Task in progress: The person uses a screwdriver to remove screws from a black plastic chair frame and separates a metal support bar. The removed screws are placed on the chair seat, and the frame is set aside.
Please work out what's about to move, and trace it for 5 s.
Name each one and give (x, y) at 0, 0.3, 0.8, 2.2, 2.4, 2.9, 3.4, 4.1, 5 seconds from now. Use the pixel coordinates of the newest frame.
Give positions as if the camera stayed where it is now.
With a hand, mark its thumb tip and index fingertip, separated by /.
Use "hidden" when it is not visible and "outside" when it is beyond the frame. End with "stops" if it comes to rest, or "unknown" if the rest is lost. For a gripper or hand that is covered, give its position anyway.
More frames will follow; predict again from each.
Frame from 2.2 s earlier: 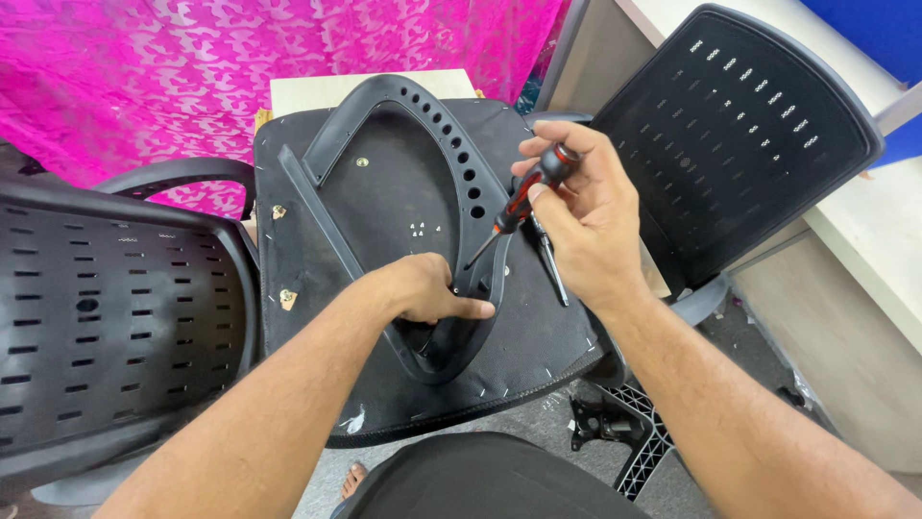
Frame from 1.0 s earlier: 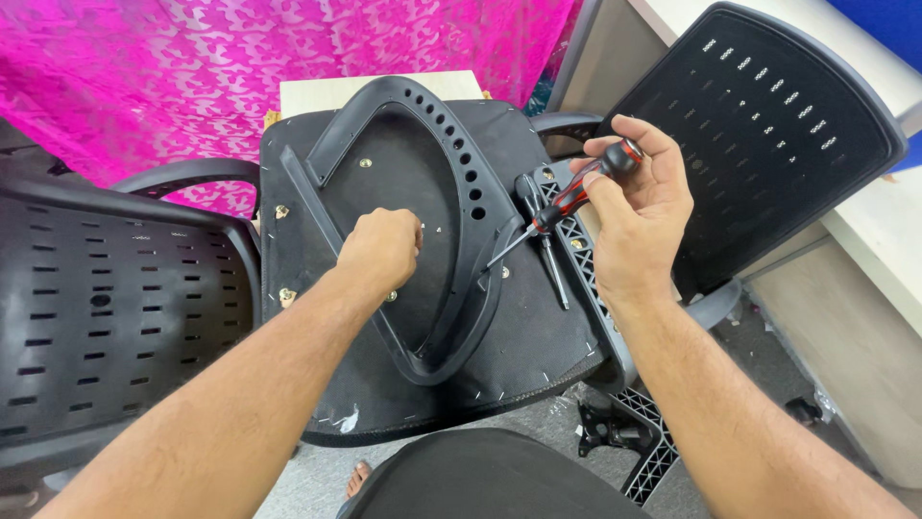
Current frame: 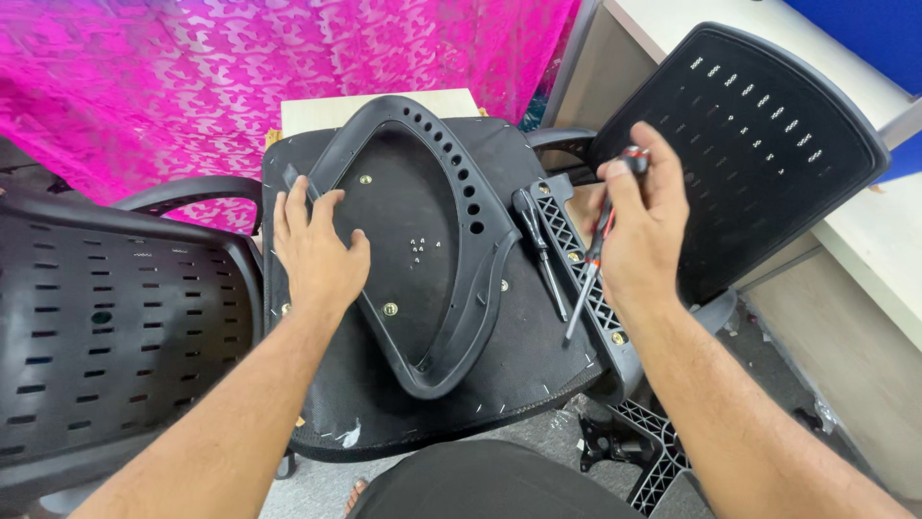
red and black screwdriver: (601, 234) (533, 275) (525, 271) (574, 204) (586, 225) (570, 263) (572, 270) (581, 274) (571, 270)
black plastic armrest frame: (408, 242) (404, 241) (413, 246) (391, 234) stops
left hand: (358, 237)/(337, 195) (343, 239)/(278, 193) (350, 247)/(291, 208) (375, 278)/(241, 248) (482, 320)/(462, 255) (501, 343)/(493, 323) stops
right hand: (616, 172)/(635, 134) (494, 267)/(511, 238) (488, 276)/(514, 230) (567, 173)/(572, 134) (600, 189)/(617, 151) (580, 239)/(611, 209) (578, 247)/(617, 220) (597, 269)/(619, 227) (584, 253)/(600, 212)

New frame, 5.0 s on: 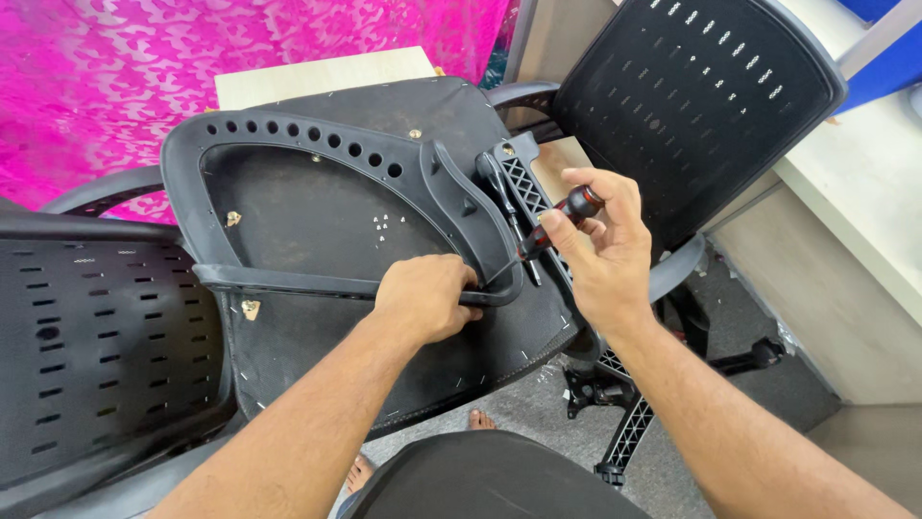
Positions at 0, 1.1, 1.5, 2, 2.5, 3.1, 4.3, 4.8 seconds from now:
red and black screwdriver: (542, 236) (535, 226) (536, 223) (539, 235) (546, 234) (543, 232) (603, 192) (599, 195)
left hand: (477, 319)/(471, 297) (474, 318)/(468, 298) (474, 317)/(464, 297) (482, 289)/(471, 282) (462, 290)/(467, 284) (458, 295)/(460, 286) (466, 289)/(449, 276) (460, 290)/(456, 274)
right hand: (555, 217)/(569, 172) (545, 210)/(561, 168) (550, 211)/(568, 163) (541, 217)/(559, 173) (556, 228)/(554, 188) (560, 232)/(558, 179) (626, 188)/(656, 127) (622, 190)/(651, 129)

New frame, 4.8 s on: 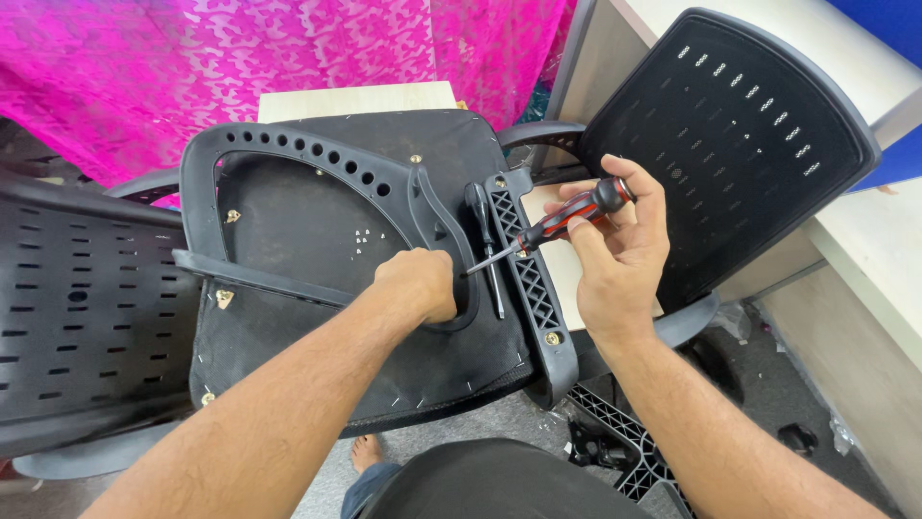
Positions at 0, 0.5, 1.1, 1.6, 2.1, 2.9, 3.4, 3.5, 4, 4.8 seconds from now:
red and black screwdriver: (553, 225) (550, 226) (552, 229) (549, 229) (559, 225) (532, 230) (596, 192) (630, 175) (488, 202) (413, 308)
black plastic armrest frame: (329, 225) (328, 223) (326, 222) (327, 220) (327, 220) (324, 223) (328, 216) (310, 171) (113, 139) (307, 245)
curved silver metal bar: hidden hidden hidden hidden hidden hidden hidden hidden (269, 148) (367, 197)
small silver screw: hidden hidden hidden hidden (346, 238) (316, 240) stops
left hand: (430, 305)/(431, 290) (435, 307)/(429, 294) (441, 306)/(422, 288) (353, 227)/(343, 231) (345, 244)/(340, 235) (309, 320)/(301, 285) (318, 304)/(304, 284) (311, 275)/(294, 258) outside (234, 222)/(255, 239)
right hand: (577, 222)/(606, 165) (571, 223)/(599, 167) (574, 225)/(602, 170) (575, 225)/(602, 169) (583, 220)/(614, 164) (549, 211)/(584, 153) (629, 160)/(676, 93) (660, 139)/(719, 72) (440, 180)/(450, 150) (388, 341)/(395, 327)

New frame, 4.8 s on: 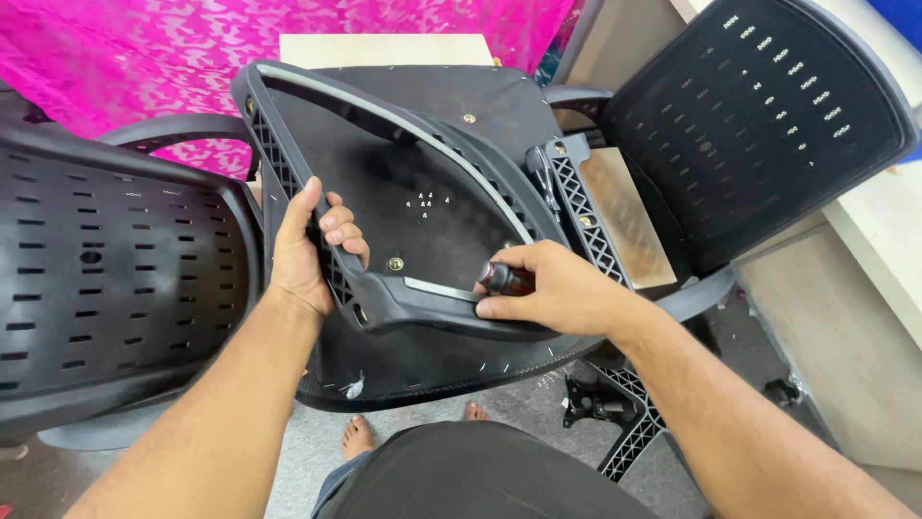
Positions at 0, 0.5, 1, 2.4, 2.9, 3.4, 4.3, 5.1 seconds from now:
red and black screwdriver: (507, 281) (424, 258) (402, 260) (615, 165) (600, 205) (517, 195) (499, 182) (525, 149)
black plastic armrest frame: (396, 209) (406, 209) (407, 213) (417, 214) stops
curved silver metal bar: (461, 161) (461, 156) (461, 159) (442, 197) (344, 173) (280, 182) (283, 170) (281, 164)
left hand: (310, 179)/(327, 199) (333, 171)/(331, 190) (330, 180)/(327, 193) (382, 123)/(390, 110) (313, 111)/(322, 92) (248, 144)/(292, 145) (242, 111)/(292, 114) (237, 103)/(290, 101)
right hand: (484, 314)/(484, 299) (406, 295)/(411, 281) (393, 305)/(415, 294) (604, 88)/(604, 80) (650, 126)/(622, 133) (573, 170)/(551, 170) (544, 165)/(534, 142) (545, 147)/(575, 120)

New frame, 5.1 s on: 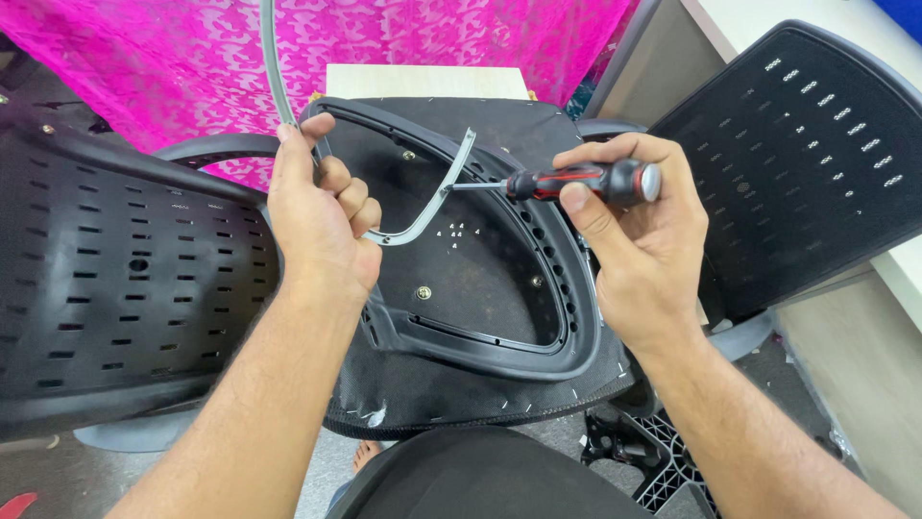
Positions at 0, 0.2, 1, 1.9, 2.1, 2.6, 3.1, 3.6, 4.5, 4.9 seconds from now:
red and black screwdriver: (555, 185) (570, 177) (615, 193) (588, 256) (633, 178) (617, 175) (711, 194) (577, 239) (574, 184) (530, 94)
black plastic armrest frame: (442, 241) (442, 241) (442, 241) (442, 241) (442, 241) (442, 241) (442, 241) (445, 240) (425, 240) (340, 187)
curved silver metal bar: (317, 187) (318, 187) (334, 190) (380, 102) (370, 106) (365, 103) (413, 106) (452, 167) (470, 232) (428, 199)
left hand: (281, 130)/(329, 129) (280, 133)/(329, 131) (298, 125)/(343, 131) (416, 181)/(439, 179) (401, 187)/(420, 183) (399, 185)/(416, 183) (319, 173)/(348, 162) (344, 166)/(308, 153) (352, 235)/(316, 197) (246, 203)/(197, 161)
right hand: (575, 183)/(605, 158) (595, 178)/(628, 154) (634, 161)/(655, 142) (619, 179)/(613, 164) (711, 124)/(717, 108) (682, 129)/(703, 118) (710, 115)/(726, 111) (539, 259)/(564, 226) (534, 207)/(547, 166) (472, 122)/(491, 89)

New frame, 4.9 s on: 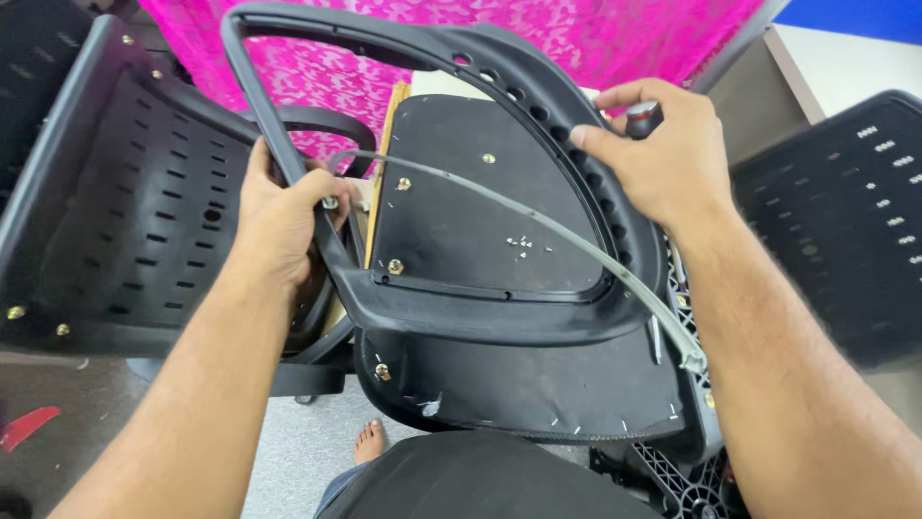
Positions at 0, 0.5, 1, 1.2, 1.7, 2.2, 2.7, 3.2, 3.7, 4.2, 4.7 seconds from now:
red and black screwdriver: (641, 121) (558, 194) (506, 250) (504, 260) (519, 271) (587, 310) (658, 312) (776, 382) (774, 377) (764, 384) (751, 377)
black plastic armrest frame: (439, 180) (192, 132) (160, 168) (162, 155) (262, 229) (292, 229) (319, 231) (418, 211) stops
curved silver metal bar: (511, 205) (228, 107) (186, 126) (193, 130) (284, 220) (328, 232) (341, 214) (438, 199) stops
left hand: (344, 182)/(304, 134) (79, 156)/(3, 143) (90, 209)/outside (157, 209)/(33, 141) (247, 229)/(181, 166) (262, 225)/(216, 203) (296, 223)/(258, 202) (547, 224)/(550, 206) (554, 223)/(557, 218) (548, 225)/(538, 225) (563, 237)/(562, 232)
right hand: (578, 139)/(600, 110) (503, 115)/(504, 117) (449, 190)/(450, 184) (446, 201)/(448, 196) (465, 213)/(465, 207) (545, 248)/(544, 240) (667, 237)/(655, 229) (742, 296)/(731, 289) (718, 306)/(710, 296) (713, 312)/(702, 303) (705, 307)/(694, 297)

